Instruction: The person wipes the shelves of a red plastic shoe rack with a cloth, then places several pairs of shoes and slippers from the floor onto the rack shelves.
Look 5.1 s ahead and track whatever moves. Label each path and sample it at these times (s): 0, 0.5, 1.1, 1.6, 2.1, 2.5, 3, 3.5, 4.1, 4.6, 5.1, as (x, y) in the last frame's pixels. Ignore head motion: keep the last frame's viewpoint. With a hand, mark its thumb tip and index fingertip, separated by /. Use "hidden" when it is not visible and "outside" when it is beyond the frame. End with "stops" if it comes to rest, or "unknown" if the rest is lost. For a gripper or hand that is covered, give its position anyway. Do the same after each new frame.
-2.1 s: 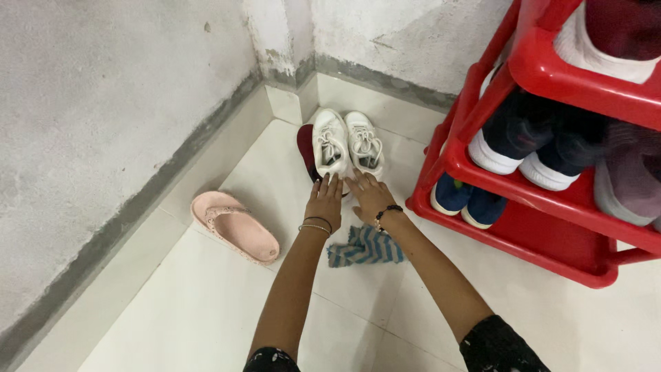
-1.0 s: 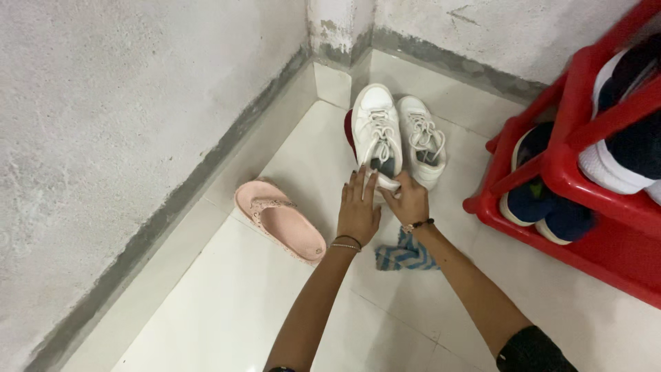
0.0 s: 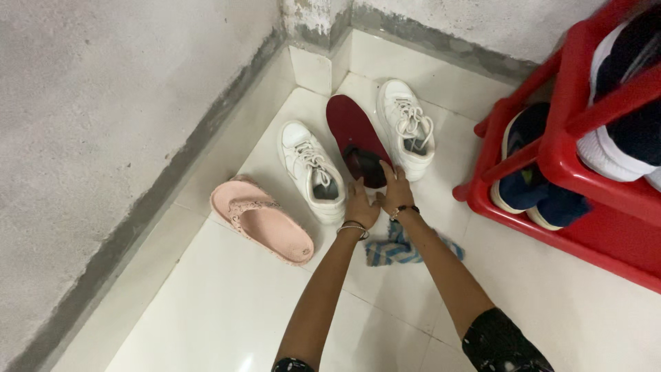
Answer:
maroon slip-on shoe: (357, 142) (368, 157) (465, 53) hidden outside outside outside outside outside hidden hidden
left hand: (379, 199)/(357, 175) (380, 219)/(353, 194) (440, 183)/(417, 120) unknown
right hand: (379, 196)/(384, 160) (381, 200)/(387, 193) (466, 141)/(477, 133) unknown

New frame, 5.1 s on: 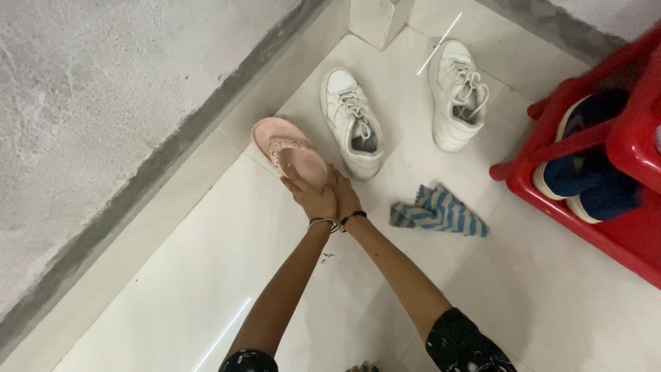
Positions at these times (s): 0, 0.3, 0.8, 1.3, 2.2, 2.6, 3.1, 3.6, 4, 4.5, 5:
pink flip-flop: (292, 154) (326, 135) (522, 199) outside outside outside stops
pink flip-flop: hidden (289, 161) (289, 161) (289, 161) (289, 161) (289, 161) (289, 161) (286, 158) (323, 132) (507, 213) (646, 254)
left hand: (324, 185)/(288, 165) (349, 191)/(327, 160) (471, 279)/(494, 240) (598, 304)/(626, 270) (626, 275)/(649, 242) (552, 257)/(588, 226) (368, 189)/(364, 156) (310, 195)/(278, 191) (329, 186)/(315, 176) (472, 257)/(462, 231) (599, 270)/(612, 245)
right hand: (321, 195)/(332, 164) (347, 186)/(364, 151) (483, 246)/(536, 215) (622, 280)/outside (656, 262)/outside (547, 254)/(572, 239) (374, 209)/(374, 181) (310, 193)/(315, 166) (334, 201)/(357, 165) (466, 265)/(509, 248) (591, 268)/(647, 262)

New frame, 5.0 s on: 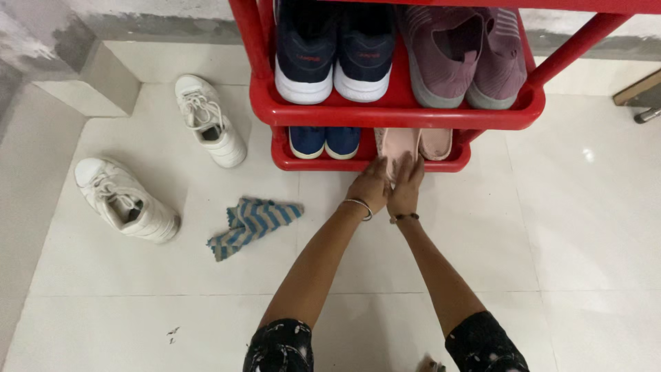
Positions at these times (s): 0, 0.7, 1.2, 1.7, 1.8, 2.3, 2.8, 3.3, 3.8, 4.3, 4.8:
white lace-up sneaker: (210, 121) (210, 121) (210, 121) (210, 121) (210, 121) (198, 134) (96, 75) hidden hidden outside outside
left hand: (386, 181)/(383, 156) (383, 166)/(378, 141) (347, 185)/(352, 151) (232, 179)/(210, 154) (229, 168)/(207, 148) (233, 184)/(203, 163) (185, 161)/(109, 121) unknown
right hand: (388, 181)/(410, 153) (386, 154)/(403, 136) (348, 185)/(357, 161) (238, 176)/(228, 140) (229, 166)/(222, 127) (227, 170)/(229, 154) (161, 131)/(177, 109) outside outside outside outside

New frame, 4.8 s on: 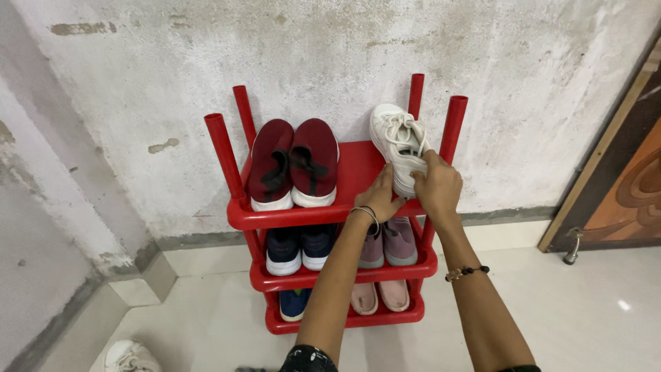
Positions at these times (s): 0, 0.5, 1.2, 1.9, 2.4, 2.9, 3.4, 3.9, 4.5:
white lace-up sneaker: (131, 359) (131, 359) (131, 359) (131, 359) outside (155, 370) (146, 298) (156, 179) (359, 132)
white lace-up sneaker: (402, 148) (402, 157) (397, 162) stops
left hand: (404, 202)/(386, 163) (408, 205)/(387, 168) (315, 218)/(314, 178) (161, 369)/(141, 340) outside outside (177, 348)/(148, 329) (210, 274)/(160, 236) (370, 202)/(343, 155)
right hand: (415, 172)/(425, 162) (412, 178)/(423, 164) (329, 208)/(325, 181) (166, 364)/(156, 336) outside/(167, 371) outside (174, 329)/(172, 311) (197, 247)/(202, 220) (365, 173)/(379, 156)

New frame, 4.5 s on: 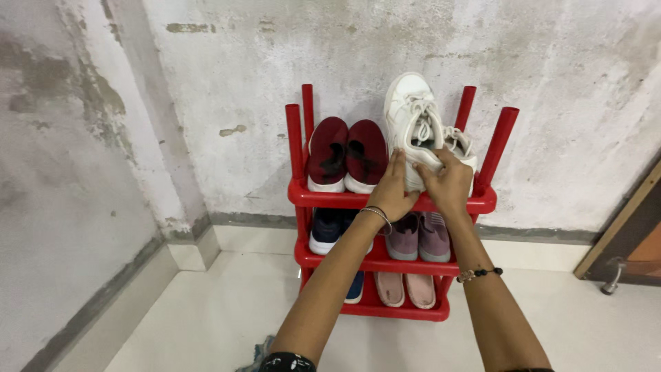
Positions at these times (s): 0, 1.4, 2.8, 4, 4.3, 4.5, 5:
white lace-up sneaker: (414, 129) (412, 146) (413, 148) (419, 150) (415, 151) stops
left hand: (416, 192)/(397, 149) (428, 187)/(400, 154) (426, 184)/(405, 155) stops
right hand: (416, 165)/(430, 151) (445, 181)/(476, 141) (452, 173)/(483, 145) (457, 171)/(481, 150) (444, 179)/(478, 150) (447, 173)/(476, 153) (441, 181)/(471, 156)

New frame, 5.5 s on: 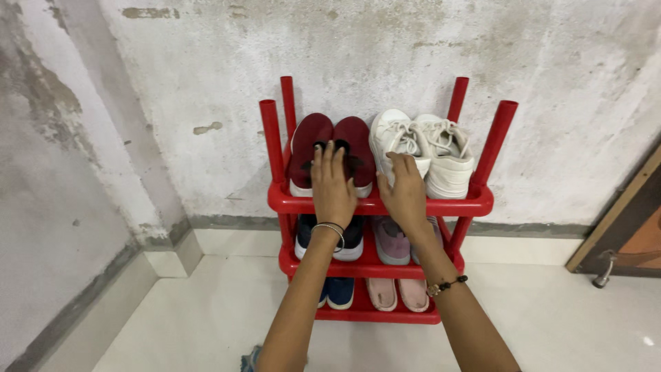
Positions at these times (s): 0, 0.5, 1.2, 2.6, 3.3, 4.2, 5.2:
left hand: (349, 180)/(338, 151) (306, 182)/(306, 173) (307, 176)/(305, 165) (409, 265)/(385, 226) (401, 260)/(383, 238) (405, 259)/(388, 225) (370, 185)/(369, 214)
right hand: (380, 175)/(389, 154) (335, 191)/(364, 160) (339, 192)/(365, 158) (421, 262)/(435, 240) (433, 259)/(442, 239) (431, 263)/(443, 238) (420, 186)/(419, 231)

